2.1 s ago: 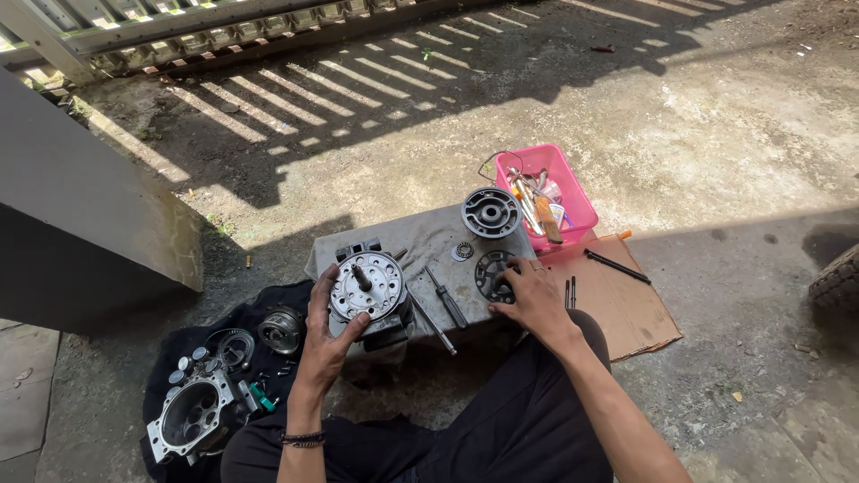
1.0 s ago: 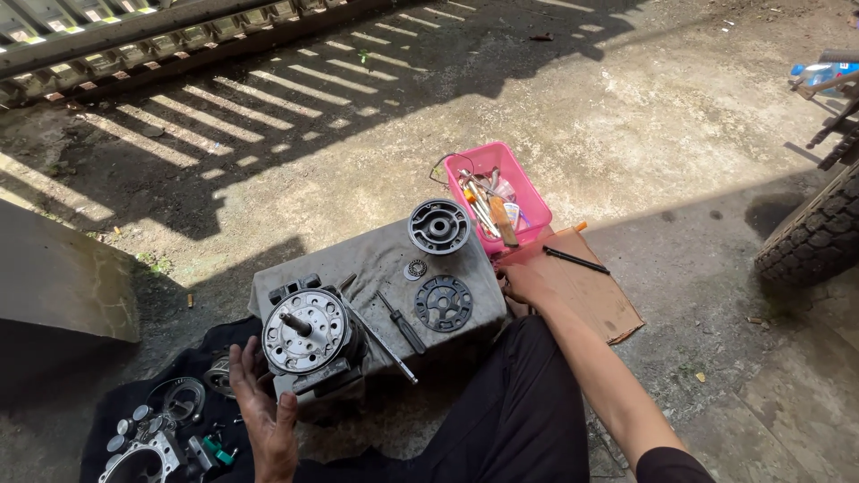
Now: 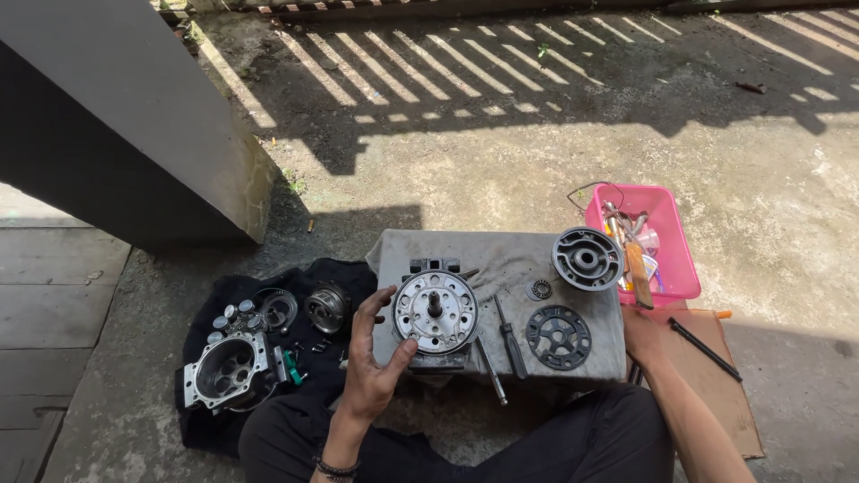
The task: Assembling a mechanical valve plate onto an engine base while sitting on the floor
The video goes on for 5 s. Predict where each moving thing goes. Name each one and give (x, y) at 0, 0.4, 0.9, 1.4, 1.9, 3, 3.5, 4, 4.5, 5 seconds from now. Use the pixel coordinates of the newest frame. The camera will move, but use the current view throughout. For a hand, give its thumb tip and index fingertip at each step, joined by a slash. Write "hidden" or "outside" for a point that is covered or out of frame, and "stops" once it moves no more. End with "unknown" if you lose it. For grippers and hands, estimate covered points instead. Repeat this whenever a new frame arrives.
silver round valve plate: (435, 311) (435, 311) (435, 311) (435, 311) (435, 311) (435, 311) (435, 311) (439, 322) stops
left hand: (417, 344)/(395, 291) (445, 353)/(405, 283) (459, 364)/(420, 278) (454, 358)/(424, 281) (447, 353)/(422, 276) (466, 360)/(414, 294) (446, 356)/(424, 284) (427, 365)/(420, 281) (431, 355)/(423, 285) (434, 348)/(425, 287)
right hand: (603, 322)/(614, 324) (605, 325)/(616, 322) (607, 326)/(616, 319) (608, 327)/(616, 316) (610, 328)/(616, 312) (518, 341)/(511, 331) (470, 310)/(480, 323) (477, 303)/(484, 312) (477, 308)/(488, 318) (474, 313)/(487, 322)

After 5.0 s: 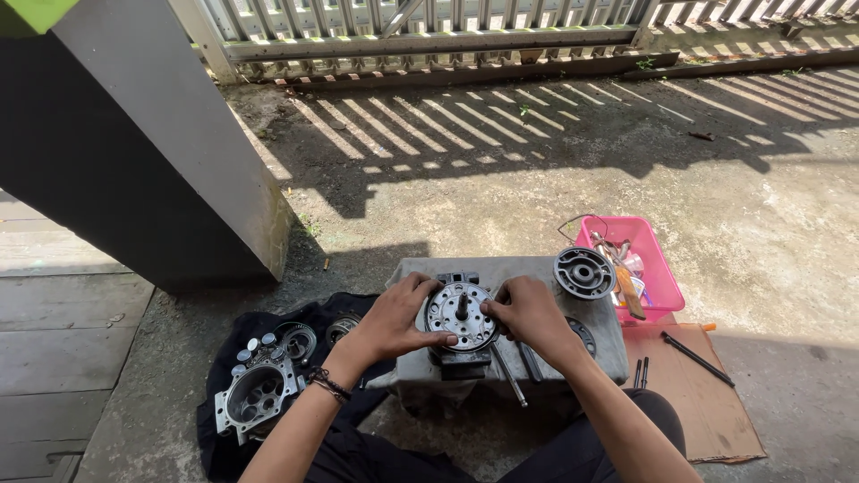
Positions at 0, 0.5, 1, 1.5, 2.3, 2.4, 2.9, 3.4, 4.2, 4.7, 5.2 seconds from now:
silver round valve plate: (460, 315) (459, 313) (454, 311) (455, 308) (452, 307) (452, 307) (451, 289) (451, 275) (456, 286) (462, 295) (459, 306)
left hand: (455, 335)/(441, 287) (423, 309)/(430, 299) (422, 309)/(430, 300) (423, 294)/(427, 297) (423, 287)/(426, 294) (423, 288)/(426, 296) (428, 265)/(432, 270) (424, 253)/(435, 250) (418, 270)/(426, 257) (428, 294)/(429, 285) (428, 303)/(425, 294)
right hand: (486, 305)/(497, 314) (485, 306)/(495, 310) (474, 317)/(490, 311) (470, 322)/(490, 302) (457, 344)/(453, 278) (458, 343)/(451, 278) (458, 321)/(447, 254) (452, 270)/(457, 241) (478, 293)/(480, 279) (482, 296)/(484, 291) (484, 295)/(486, 293)

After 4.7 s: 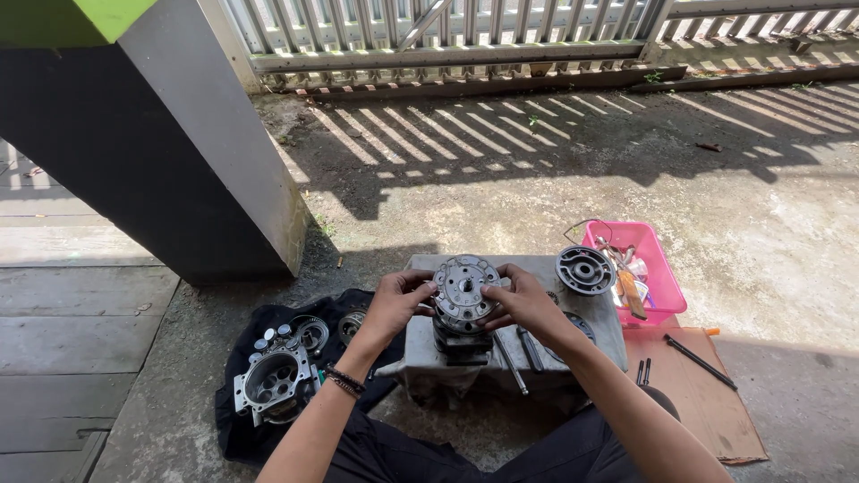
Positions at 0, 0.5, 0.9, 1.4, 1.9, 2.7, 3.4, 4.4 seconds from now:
left hand: (434, 285)/(435, 278) (434, 294)/(432, 287) (435, 298)/(430, 289) (435, 300)/(431, 290) (435, 299)/(431, 289) (431, 302)/(431, 288) (447, 326)/(434, 286) (463, 337)/(462, 327)
right hand: (484, 287)/(487, 284) (486, 287)/(489, 287) (488, 289)/(490, 286) (488, 288)/(492, 290) (485, 286)/(489, 289) (493, 295)/(493, 288) (492, 294)/(491, 288) (518, 307)/(519, 296)

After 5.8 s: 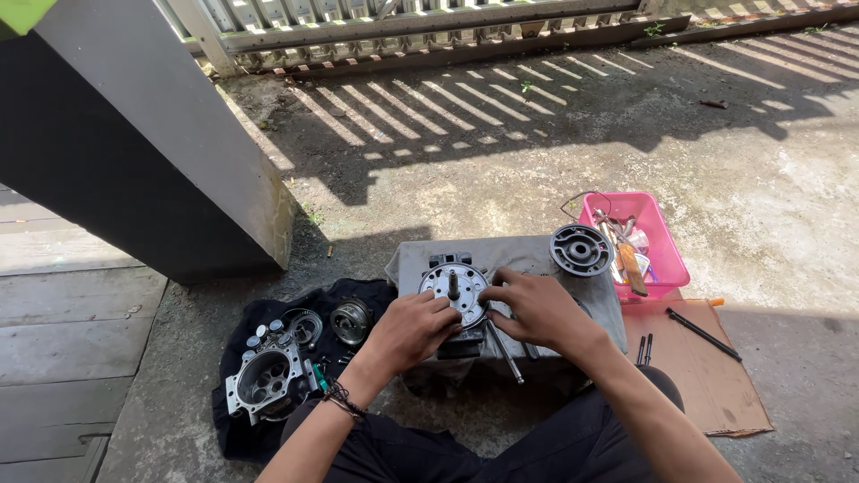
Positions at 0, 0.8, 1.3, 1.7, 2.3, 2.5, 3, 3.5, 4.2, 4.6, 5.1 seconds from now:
black perforated round gasket: (568, 319) (568, 319) (568, 319) (568, 319) (557, 318) (566, 316) (503, 315) (459, 279) (454, 275) (456, 281) (458, 284)
left hand: (459, 321)/(449, 319) (459, 331)/(455, 328) (459, 324)/(452, 325) (470, 333)/(468, 326) (465, 349)/(465, 340) (454, 350)/(456, 341) (473, 338)/(465, 310) (422, 285)/(427, 277) (419, 274)/(422, 264) (417, 278)/(421, 265) (419, 288)/(424, 268)
right hand: (489, 310)/(486, 301) (488, 322)/(493, 316) (501, 315)/(503, 300) (619, 298)/(617, 291) (565, 326)/(591, 308) (578, 319)/(590, 308) (530, 317)/(530, 284) (491, 274)/(492, 256) (482, 274)/(484, 253) (483, 280)/(486, 258) (485, 279)/(486, 260)

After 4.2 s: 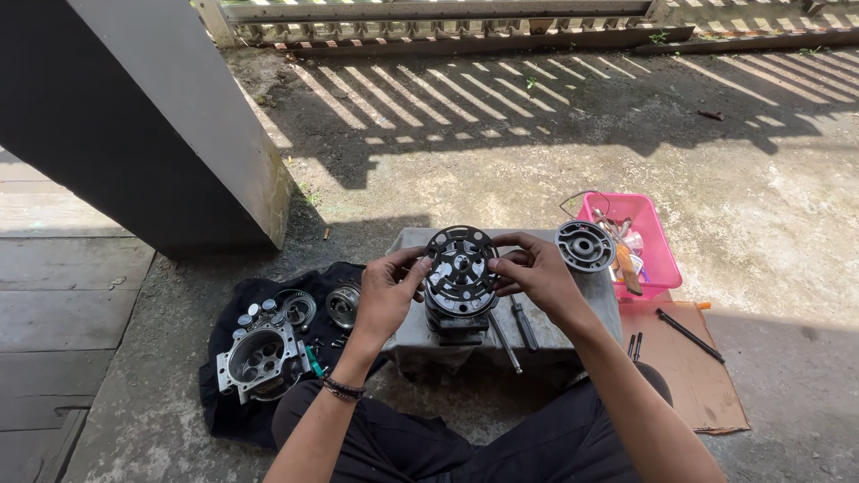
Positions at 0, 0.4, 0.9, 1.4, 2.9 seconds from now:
black perforated round gasket: (460, 264) (461, 270) (463, 274) (462, 276) (461, 282)
left hand: (425, 261)/(428, 251) (422, 266)/(426, 253) (423, 276)/(429, 256) (427, 292)/(431, 268) (417, 278)/(422, 282)

